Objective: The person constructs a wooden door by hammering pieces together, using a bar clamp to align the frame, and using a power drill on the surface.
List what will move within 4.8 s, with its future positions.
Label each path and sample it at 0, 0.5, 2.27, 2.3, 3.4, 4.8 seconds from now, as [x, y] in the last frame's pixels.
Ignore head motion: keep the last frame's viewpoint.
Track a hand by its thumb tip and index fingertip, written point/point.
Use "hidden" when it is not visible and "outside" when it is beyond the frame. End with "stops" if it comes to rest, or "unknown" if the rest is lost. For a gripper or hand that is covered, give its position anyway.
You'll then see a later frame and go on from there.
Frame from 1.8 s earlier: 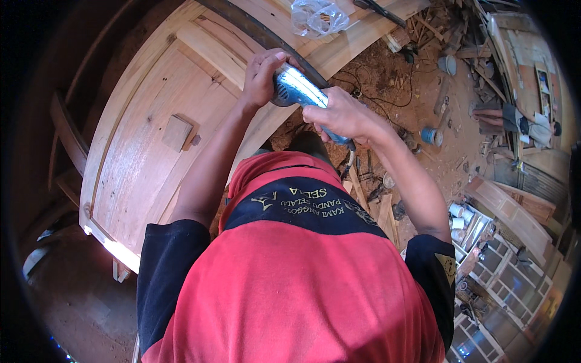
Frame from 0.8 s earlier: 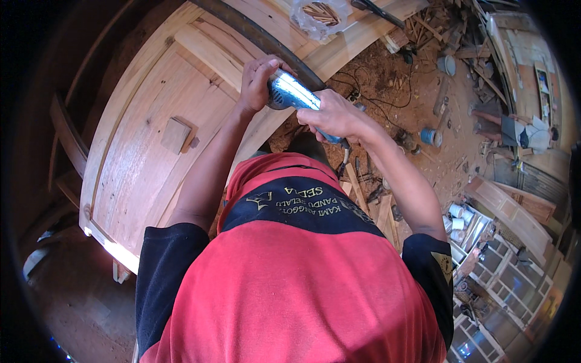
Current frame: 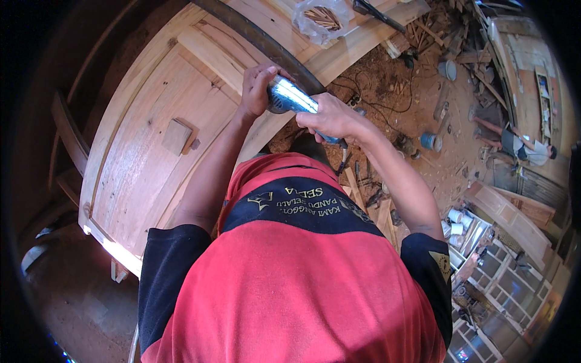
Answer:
blue corded power drill: [294, 99] [292, 103] [387, 31] [386, 31] [380, 31] [379, 34]
left hand: [273, 71]/[287, 78] [273, 75]/[287, 83] [373, 3]/[376, 7] [373, 4]/[376, 8] [365, 7]/[368, 14] [368, 7]/[373, 20]
right hand: [297, 120]/[311, 128] [297, 122]/[308, 126] [393, 38]/[390, 48] [393, 38]/[390, 48] [390, 40]/[393, 53] [384, 45]/[387, 54]

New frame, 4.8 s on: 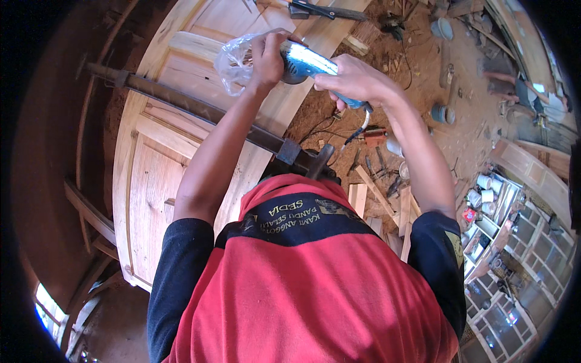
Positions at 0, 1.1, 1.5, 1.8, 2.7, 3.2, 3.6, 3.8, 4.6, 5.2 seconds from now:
blue corded power drill: [308, 64] [98, 122] [96, 119] [96, 120] [102, 118] [109, 119] [85, 96] [118, 27] [142, 11] [145, 12]
left hand: [281, 33]/[299, 42] [77, 128]/[88, 115] [77, 125]/[88, 113] [77, 126]/[88, 112] [84, 124]/[95, 111] [90, 123]/[101, 111] [62, 104]/[71, 91] [94, 32]/[111, 21] [119, 8]/[133, 2] [122, 9]/[138, 4]
right hand: [316, 82]/[328, 88] [95, 135]/[107, 125] [93, 131]/[105, 121] [91, 132]/[104, 122] [96, 131]/[109, 122] [106, 128]/[118, 119] [70, 111]/[85, 98] [109, 37]/[126, 29] [135, 12]/[149, 8] [140, 13]/[153, 8]

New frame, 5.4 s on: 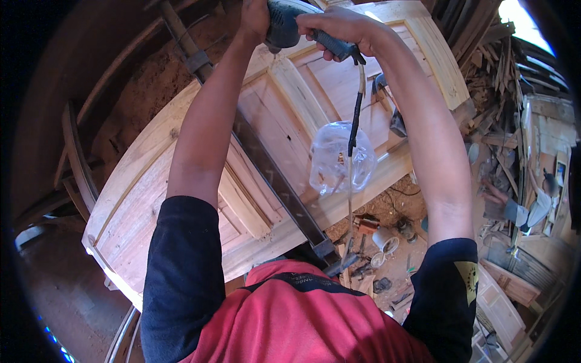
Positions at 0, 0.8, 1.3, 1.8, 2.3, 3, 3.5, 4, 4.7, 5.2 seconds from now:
blue corded power drill: [290, 22] [297, 10] [452, 92] [386, 349] [329, 303] [308, 271] hidden hidden hidden hidden
left hand: outside outside [421, 36]/[467, 59] [366, 267]/[368, 264] [283, 229]/[286, 222] [272, 227]/[275, 223] [338, 144]/[341, 138] [351, 149]/[356, 141] [334, 134]/[341, 125] [337, 132]/[344, 124]
right hand: [296, 30]/[312, 40] [315, 15]/[325, 33] [404, 334]/[388, 329] outside/[417, 354] [342, 324]/[343, 322] [316, 271]/[314, 272] [374, 244]/[374, 242] [363, 248]/[363, 245] [352, 265]/[353, 263] [344, 272]/[344, 270]

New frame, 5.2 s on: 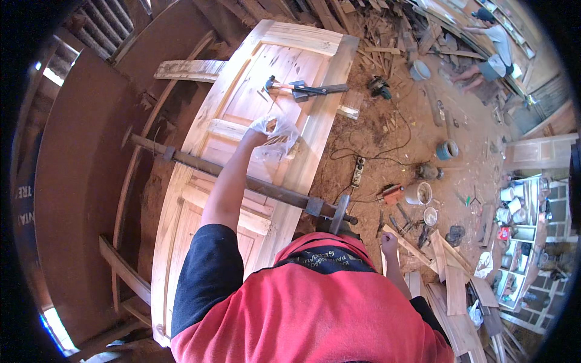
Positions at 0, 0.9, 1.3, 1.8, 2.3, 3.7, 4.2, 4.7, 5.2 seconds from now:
small wooden dowel: hidden [217, 248] [213, 258] [266, 229] [267, 210] [277, 220] hidden hidden hidden
small wooden dowel: hidden hidden [227, 231] [227, 231] [227, 231] [229, 230] [264, 225] [269, 222] [267, 234]
left hand: [270, 133]/[271, 125] [226, 250]/[226, 250] [221, 256]/[221, 256] [268, 227]/[274, 225] [236, 249]/[236, 249] [231, 245]/[225, 241] [268, 234]/[266, 230] [242, 246]/[244, 242] [238, 243]/[240, 239]
right hand: [382, 233]/[382, 232] [356, 186]/[354, 182] [333, 179]/[330, 174] [273, 222]/[264, 218] [276, 218]/[268, 209] [276, 218]/[274, 215] [266, 226]/[263, 221] [269, 224]/[269, 220] [270, 234]/[272, 230]

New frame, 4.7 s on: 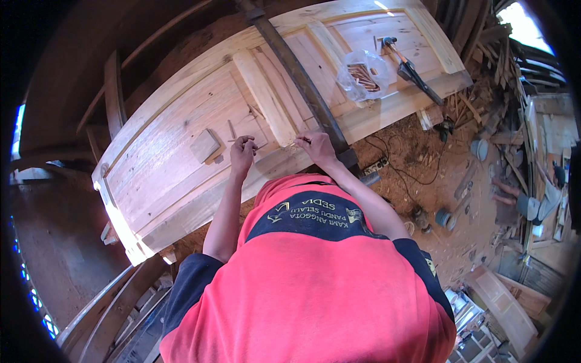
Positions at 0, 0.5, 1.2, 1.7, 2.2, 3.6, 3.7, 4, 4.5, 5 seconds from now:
small wooden dowel: [298, 140] [285, 149] [295, 142] [293, 144] stops
small wooden dowel: hidden hidden hidden hidden [262, 135] [239, 92] [236, 86] [225, 52] [233, 50] [208, 64]
left hand: [251, 141]/[254, 139] [249, 135]/[252, 134] [265, 121]/[268, 117] [301, 129]/[299, 119] [264, 135]/[263, 128] [244, 91]/[239, 89] [241, 84]/[237, 84] [231, 48]/[229, 48] [235, 50]/[234, 46] [216, 60]/[210, 62]
right hand: [295, 141]/[298, 138] [288, 150]/[292, 149] [294, 134]/[300, 123] [348, 122]/[347, 122] [319, 140]/[322, 136] [375, 104]/[377, 108] [375, 104]/[377, 108] [372, 117]/[384, 109] [362, 151]/[369, 146] [362, 138]/[366, 133]

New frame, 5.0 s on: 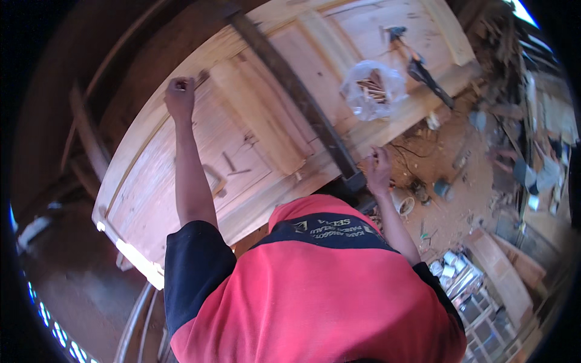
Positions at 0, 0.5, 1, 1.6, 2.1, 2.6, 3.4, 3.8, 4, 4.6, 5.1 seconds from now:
claw hammer with orange and black handle: [413, 58] [413, 58] [413, 58] [413, 58] [413, 58] [413, 58] [413, 58] [411, 59] [417, 62] [321, 40] [242, 69]
small wooden dowel: [182, 85] [205, 81] [202, 62] [211, 60] [211, 60] [213, 67] [211, 66] [207, 69] [214, 69] [210, 69] [214, 65]
small wooden dowel: hidden hidden hidden [367, 92] [382, 92] [316, 8] [301, 10] hidden hidden hidden hidden
left hand: [191, 79]/[184, 81] [209, 80]/[203, 75] [205, 57]/[202, 56] [215, 55]/[212, 52] [216, 58]/[212, 54] [217, 65]/[212, 61] [217, 63]/[208, 59] [213, 65]/[207, 64] [220, 63]/[217, 62] [216, 62]/[213, 62] [220, 63]/[213, 60]
right hand: [370, 155]/[373, 148] [367, 150]/[369, 143] [377, 167]/[381, 163] [364, 96]/[372, 91] [381, 109]/[380, 99] [312, 6]/[316, 2] [300, 6]/[306, 5] [392, 37]/[399, 35] [429, 84]/[434, 76] [324, 71]/[323, 67] [257, 88]/[263, 81]

